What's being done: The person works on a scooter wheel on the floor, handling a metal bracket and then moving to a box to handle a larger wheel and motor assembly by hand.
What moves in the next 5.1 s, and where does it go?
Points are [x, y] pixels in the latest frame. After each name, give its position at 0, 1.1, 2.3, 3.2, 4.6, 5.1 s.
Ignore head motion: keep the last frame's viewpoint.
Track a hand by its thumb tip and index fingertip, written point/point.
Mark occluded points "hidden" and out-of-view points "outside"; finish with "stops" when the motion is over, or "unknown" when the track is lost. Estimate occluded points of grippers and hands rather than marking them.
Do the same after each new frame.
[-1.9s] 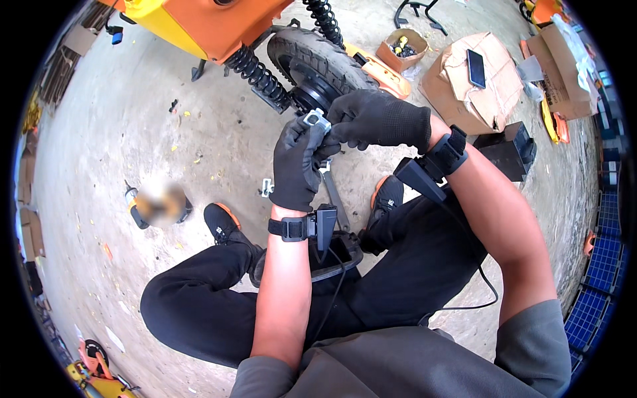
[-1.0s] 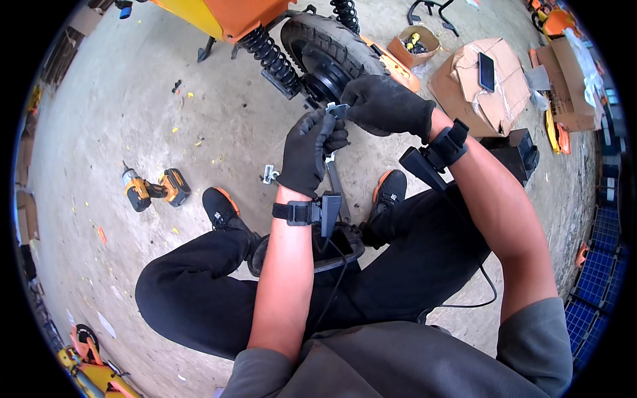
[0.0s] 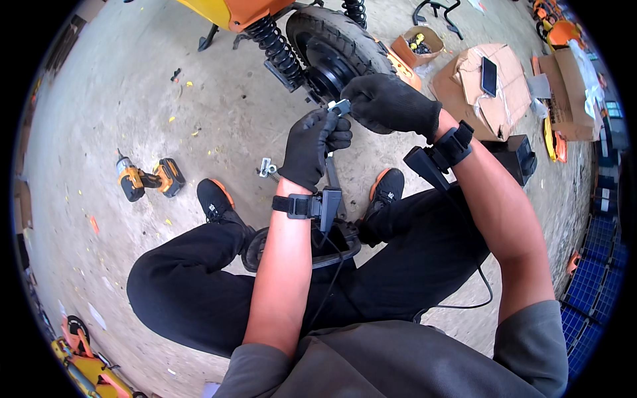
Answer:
small silver metal bracket: [339, 107] [338, 108] [339, 109] [341, 108] [304, 129] [304, 125]
left hand: [332, 113]/[340, 112] [335, 115]/[343, 116] [336, 123]/[344, 116] [337, 118]/[344, 115] [299, 137]/[304, 134] [305, 139]/[308, 131]
right hand: [354, 106]/[346, 101] [355, 110]/[341, 95] [358, 106]/[340, 96] [356, 107]/[341, 96] [312, 129]/[311, 126] [304, 124]/[299, 122]

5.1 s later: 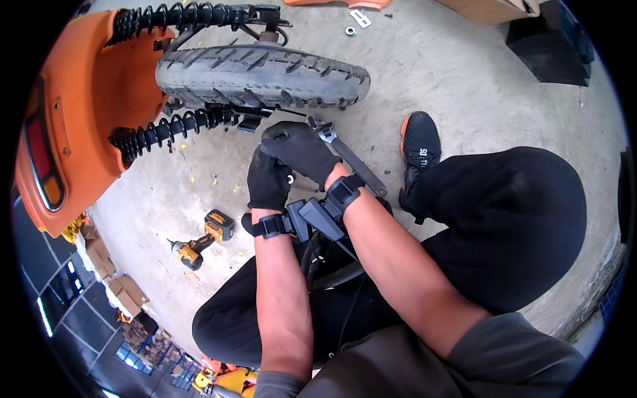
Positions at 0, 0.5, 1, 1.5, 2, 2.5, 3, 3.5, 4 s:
small silver metal bracket: [273, 139] [270, 136] [268, 130] [267, 138] [260, 137] [257, 125] [234, 124] hidden hidden
left hand: [282, 154]/[280, 141] [267, 145]/[269, 132] [260, 142]/[265, 128] [257, 141]/[268, 134] [247, 141]/[258, 135] [258, 133]/[263, 129] [242, 129]/[237, 126] [250, 116]/[244, 115] [264, 107]/[250, 100]
right hand: [267, 143]/[268, 138] [278, 134]/[274, 134] [273, 141]/[270, 138] [275, 143]/[271, 141] [278, 135]/[271, 134] [277, 127]/[270, 127] [280, 113]/[274, 111] [275, 121]/[268, 117] [275, 125]/[270, 116]

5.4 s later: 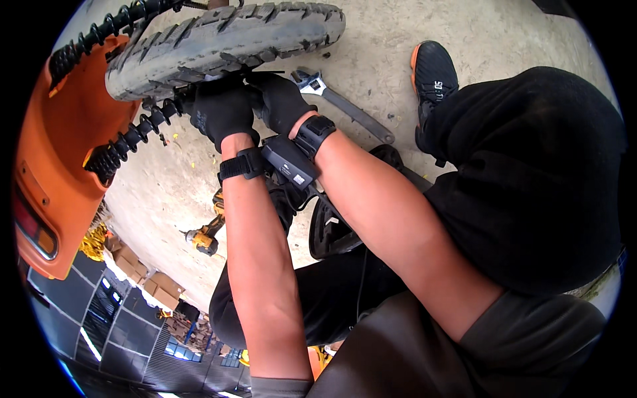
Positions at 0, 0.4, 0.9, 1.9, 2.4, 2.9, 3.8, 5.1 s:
small silver metal bracket: hidden hidden hidden hidden hidden [236, 114] [231, 146] [244, 139]
left hand: [230, 81]/[229, 74] [231, 82]/[227, 74] [230, 83]/[233, 76] [233, 84]/[231, 78] [232, 88]/[231, 82] [222, 126]/[229, 117] [224, 153]/[223, 141] [237, 148]/[238, 136]
right hand: [249, 86]/[246, 87] [248, 89]/[243, 88] [247, 93]/[243, 85] [246, 95]/[242, 89] [247, 95]/[243, 89] [255, 96]/[243, 96] [235, 145]/[234, 144] [248, 141]/[239, 137]

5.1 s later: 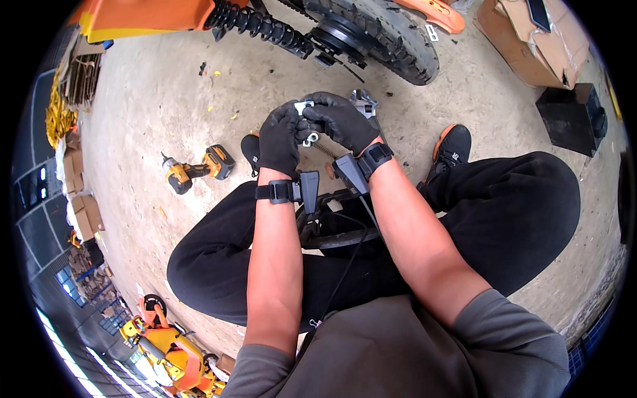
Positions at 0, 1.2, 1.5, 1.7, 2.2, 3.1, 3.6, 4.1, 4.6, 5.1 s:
small silver metal bracket: [304, 106] [300, 105] [300, 105] [300, 105] [300, 104] [299, 109] [301, 107] [305, 109] [335, 132] [344, 152]
left hand: [292, 109]/[296, 102] [295, 108]/[297, 103] [296, 110]/[297, 104] [295, 110]/[297, 104] [296, 111]/[297, 105] [297, 114]/[297, 110] [296, 114]/[297, 109] [301, 117]/[304, 113] [301, 119]/[304, 117] [296, 137]/[302, 138]
right hand: [311, 108]/[302, 101] [309, 108]/[306, 107] [310, 108]/[305, 106] [310, 108]/[305, 106] [312, 106]/[306, 103] [311, 105]/[305, 102] [316, 100]/[307, 99] [316, 106]/[308, 107] [334, 132]/[333, 135] [339, 145]/[340, 145]

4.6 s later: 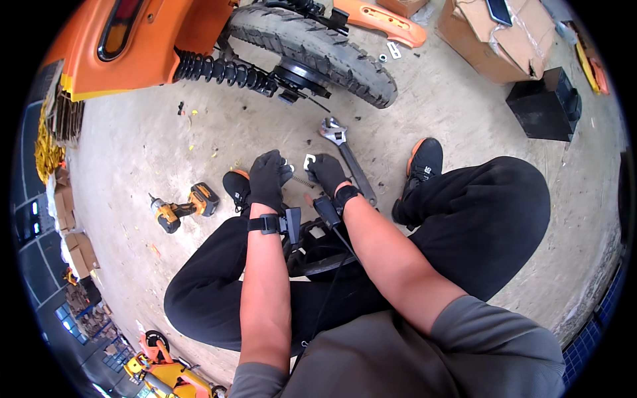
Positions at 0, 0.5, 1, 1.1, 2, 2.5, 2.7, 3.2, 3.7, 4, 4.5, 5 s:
small silver metal bracket: [310, 162] [320, 180] [322, 185] [315, 181] [335, 184] [319, 190] [330, 190] [380, 190] [495, 190] [544, 307] [569, 333] hidden
left hand: [275, 154]/[278, 152] [273, 171]/[279, 171] [250, 165]/[254, 159] [225, 163]/[227, 153] [166, 182]/[176, 158] [167, 168]/[172, 151] [198, 162]/[198, 146] [289, 192]/[297, 181] [113, 153]/[123, 154] [91, 162]/[86, 160] outside unknown
right hand: [308, 162]/[308, 165] [315, 174]/[317, 174] [319, 179]/[321, 181] [311, 182]/[312, 181] [331, 180]/[331, 181] [313, 185]/[315, 186] [301, 184]/[303, 185] [294, 200]/[294, 196] [498, 210]/[496, 205] [536, 314]/[540, 312] [575, 329]/[568, 330] [571, 328]/[570, 329]

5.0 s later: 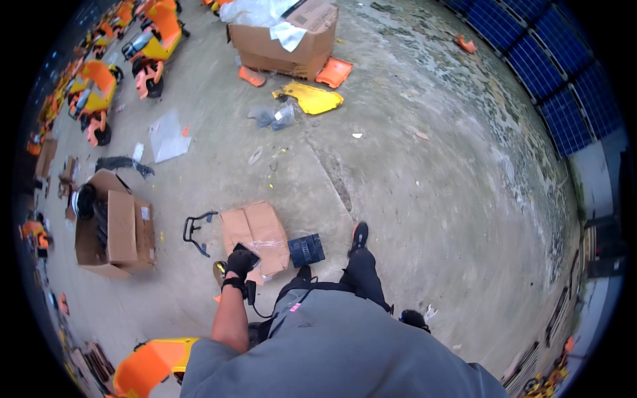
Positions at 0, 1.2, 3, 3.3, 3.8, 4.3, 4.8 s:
small silver metal bracket: hidden [383, 149] [149, 94] [126, 113] [102, 130] [94, 141] [88, 167]
left hand: [258, 260]/[256, 257] [246, 231]/[246, 233] [132, 171]/[134, 171] [119, 138]/[122, 140] [100, 132]/[103, 133] [95, 142]/[97, 142] [88, 166]/[89, 165]
right hand: [403, 322]/[407, 320] [380, 147]/[379, 150] [147, 95]/[149, 96] [124, 113]/[126, 114] [99, 129]/[101, 130] [91, 138]/[93, 140] [84, 160]/[87, 159]

